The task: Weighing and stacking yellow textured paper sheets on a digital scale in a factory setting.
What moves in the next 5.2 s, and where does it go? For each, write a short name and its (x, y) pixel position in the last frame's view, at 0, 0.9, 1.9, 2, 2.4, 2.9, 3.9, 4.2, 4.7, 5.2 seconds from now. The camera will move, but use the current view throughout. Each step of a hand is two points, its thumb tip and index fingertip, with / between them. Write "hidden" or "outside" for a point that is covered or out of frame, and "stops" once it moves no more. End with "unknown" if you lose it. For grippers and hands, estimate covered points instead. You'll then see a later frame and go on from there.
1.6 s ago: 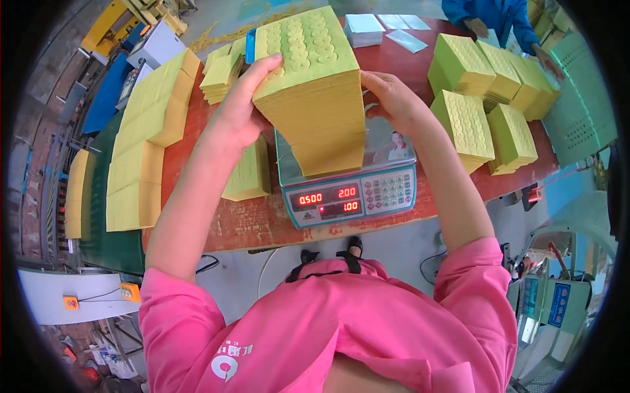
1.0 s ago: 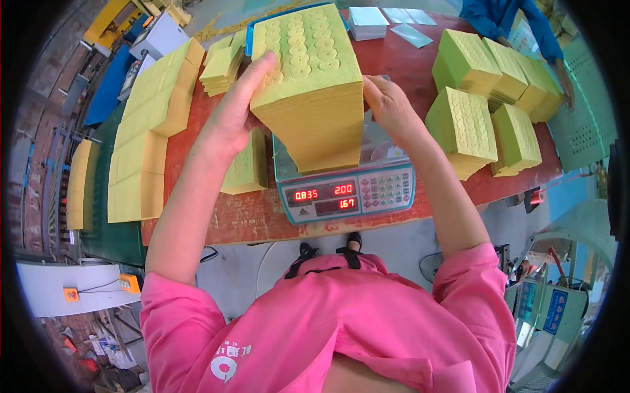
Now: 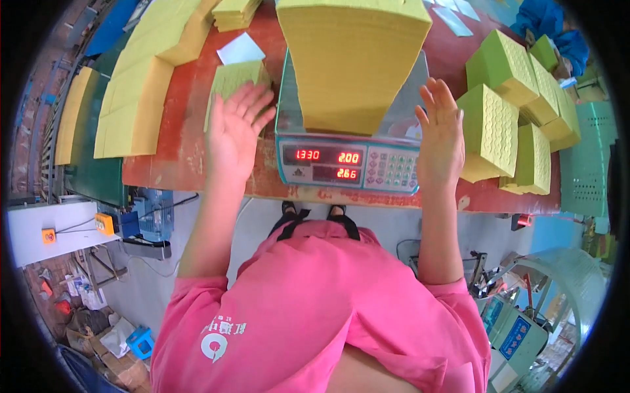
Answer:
small bundle of yellow sheets: hidden hidden outside outside (377, 25) (214, 167) (197, 160) stops
left hand: (215, 96)/(252, 84) (203, 91)/(230, 83) (331, 13)/outside (333, 9)/outside (310, 81)/(325, 46) (170, 201)/(186, 163) (175, 147)/(173, 137) (282, 79)/(293, 45) (343, 30)/(346, 16) (323, 17)/(328, 5)
right hand: (458, 108)/(437, 83) (450, 137)/(430, 113) (427, 153)/(406, 135) (427, 153)/(405, 135) (483, 171)/(403, 113) (244, 195)/(239, 158) (229, 190)/(228, 178) (245, 188)/(241, 179) (279, 188)/(273, 181) (293, 179)/(281, 169)

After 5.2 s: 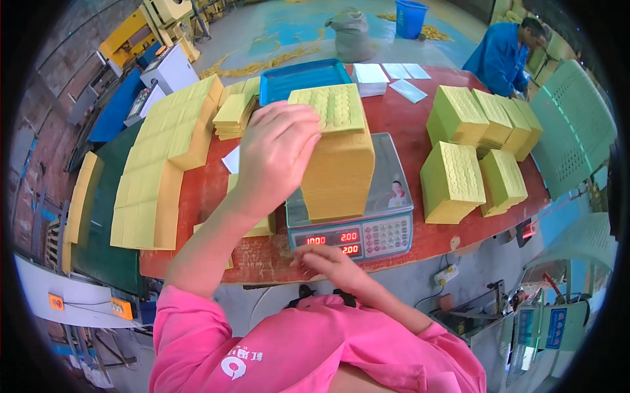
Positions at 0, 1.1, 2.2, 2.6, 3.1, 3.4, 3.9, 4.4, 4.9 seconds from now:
tall yellow paper stack: (337, 162) (337, 162) (337, 162) (327, 150) (329, 184) (325, 184) (372, 112) (391, 101) (401, 109)
thin bunch of yellow sheets: (328, 108) (216, 245) hidden hidden hidden hidden hidden hidden hidden
left hand: (313, 138)/(315, 130) (206, 253)/(206, 256) (192, 226)/(188, 217) (259, 127)/(295, 134) (296, 162)/(303, 167) (292, 162)/(303, 169) (316, 93)/(331, 97) (364, 81)/(372, 86) (383, 89)/(389, 98)
right hand: (308, 258)/(295, 253) (231, 251)/(232, 234) (259, 281)/(256, 268) (373, 146)/(368, 141) (369, 190)/(367, 175) (367, 235)/(359, 230) (424, 135)/(410, 145) (413, 107)/(404, 122) (422, 113)/(418, 127)

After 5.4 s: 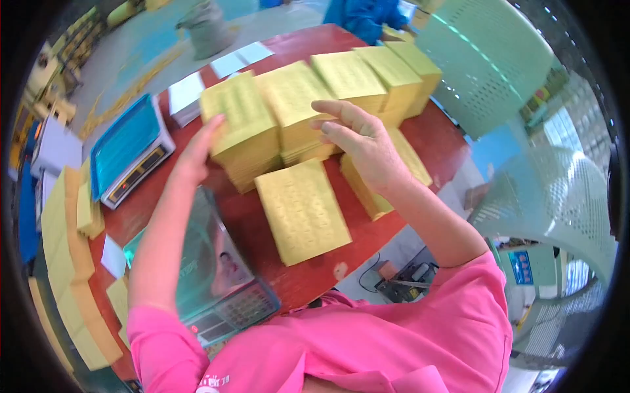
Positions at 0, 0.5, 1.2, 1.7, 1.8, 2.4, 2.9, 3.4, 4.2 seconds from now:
tall yellow paper stack: (241, 128) (214, 138) (214, 142) (226, 124) (226, 118) (235, 78) (218, 70) (224, 77) (224, 77)
tall yellow paper stack: (297, 106) (297, 106) (288, 116) (282, 122) (279, 119) (268, 80) (249, 72) (268, 69) (268, 69)
tall yellow paper stack: (348, 83) (348, 83) (345, 91) (341, 96) (337, 93) (317, 59) (295, 52) (302, 56) (302, 56)
tall yellow paper stack: (390, 81) (390, 81) (387, 78) (383, 80) (379, 76) (351, 47) (331, 39) (333, 46) (333, 46)
tall yellow paper stack: (418, 75) (418, 75) (413, 71) (414, 60) (408, 57) (380, 35) (358, 29) (357, 37) (357, 37)
left hand: (218, 114)/(233, 120) (207, 177)/(207, 166) (242, 189)/(231, 171) (245, 191)/(236, 177) (246, 185)/(236, 173) (239, 123)/(228, 118) (230, 106)/(214, 106) (240, 149)/(220, 135) (152, 333)/(134, 326)
right hand: (328, 123)/(320, 107) (433, 110)/(438, 99) (412, 117)/(408, 98) (406, 115)/(407, 102) (402, 109)/(404, 97) (374, 67)/(376, 53) (356, 59)/(359, 47) (384, 62)/(376, 46) (197, 375)/(189, 371)

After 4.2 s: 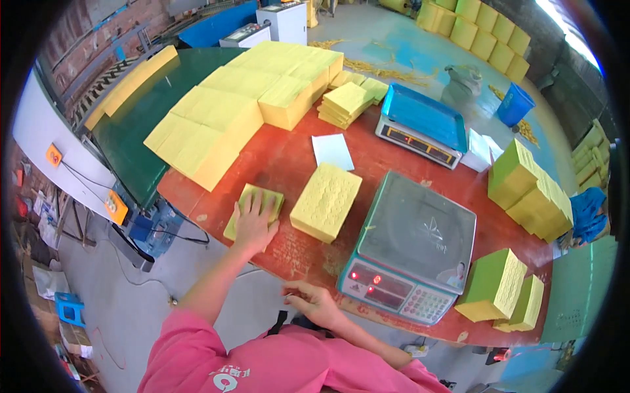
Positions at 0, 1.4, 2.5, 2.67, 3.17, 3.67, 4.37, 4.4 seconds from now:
small bundle of yellow sheets: (253, 213) (268, 241) (304, 261) stops
medium yellow paper stack: (285, 103) (294, 107) (291, 120) (284, 140) (240, 204) (244, 201) (251, 196) (252, 196)
left hand: (275, 224)/(270, 199) (316, 99)/(312, 90) (309, 101)/(302, 101) (305, 120)/(297, 118) (258, 173)/(258, 158) (236, 183)/(243, 169) (240, 180)/(250, 174) (240, 182)/(250, 176)
right hand: (288, 299)/(283, 288) (233, 267)/(232, 254) (242, 259)/(244, 245) (256, 221)/(271, 211) (251, 217)/(266, 211) (258, 203)/(266, 205) (269, 175)/(284, 165) (266, 176)/(279, 166)

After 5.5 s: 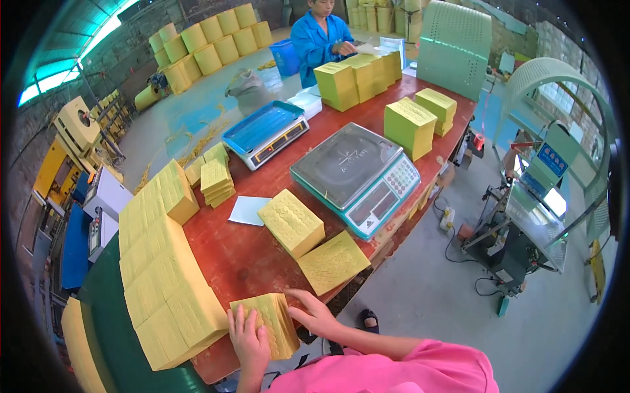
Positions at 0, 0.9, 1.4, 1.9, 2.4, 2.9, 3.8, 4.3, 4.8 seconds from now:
medium yellow paper stack: (266, 326) (254, 308) (322, 159) (333, 150) stops
medium yellow paper stack: (179, 199) (179, 199) (179, 199) (179, 199) (179, 199) (179, 201) (200, 217) (243, 276) (265, 317)
left hand: (264, 330)/(253, 313) (226, 318)/(231, 301) (316, 182)/(314, 176) (328, 194)/(349, 185) (219, 244)/(231, 241) (178, 204)/(178, 208) (192, 199)/(190, 205) (236, 260)/(230, 258) (265, 360)/(252, 360)
right hand: (289, 312)/(288, 296) (302, 315)/(288, 307) (363, 149)/(351, 133) (356, 151)/(344, 139) (304, 225)/(285, 213) (263, 304)/(252, 295) (263, 303)/(254, 298) (260, 268)/(248, 259) (256, 299)/(250, 295)

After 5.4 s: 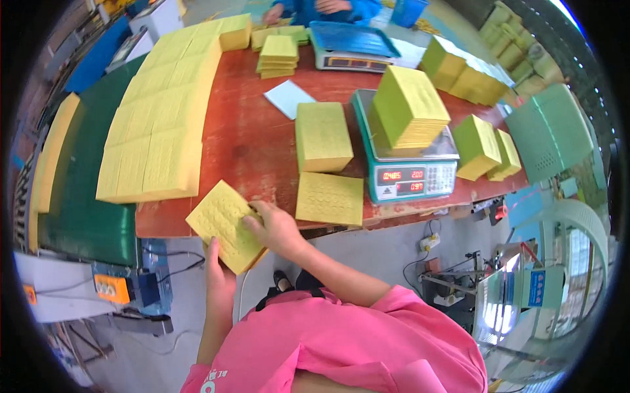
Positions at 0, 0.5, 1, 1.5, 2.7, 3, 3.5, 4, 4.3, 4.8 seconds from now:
medium yellow paper stack: (408, 110) (408, 110) (408, 110) (408, 110) (406, 135) (403, 134) (418, 132) stops
medium yellow paper stack: (229, 226) (279, 213) (423, 72) (419, 75) (407, 77) (409, 75) (423, 92) stops
left hand: (211, 241)/(217, 228) (230, 228)/(244, 202) (428, 46)/(416, 52) (418, 56)/(404, 64) (400, 81)/(394, 78) (397, 76)/(393, 76) (358, 154)/(358, 150) (367, 160)/(371, 160) (374, 154)/(380, 154) (373, 133)/(375, 132)
right hand: (248, 219)/(255, 204) (337, 199)/(323, 189) (446, 79)/(431, 82) (440, 85)/(427, 90) (432, 85)/(414, 78) (435, 88)/(422, 80) (463, 172)/(451, 164) (463, 175)/(452, 169) (466, 175)/(454, 168) (459, 170)/(447, 165)

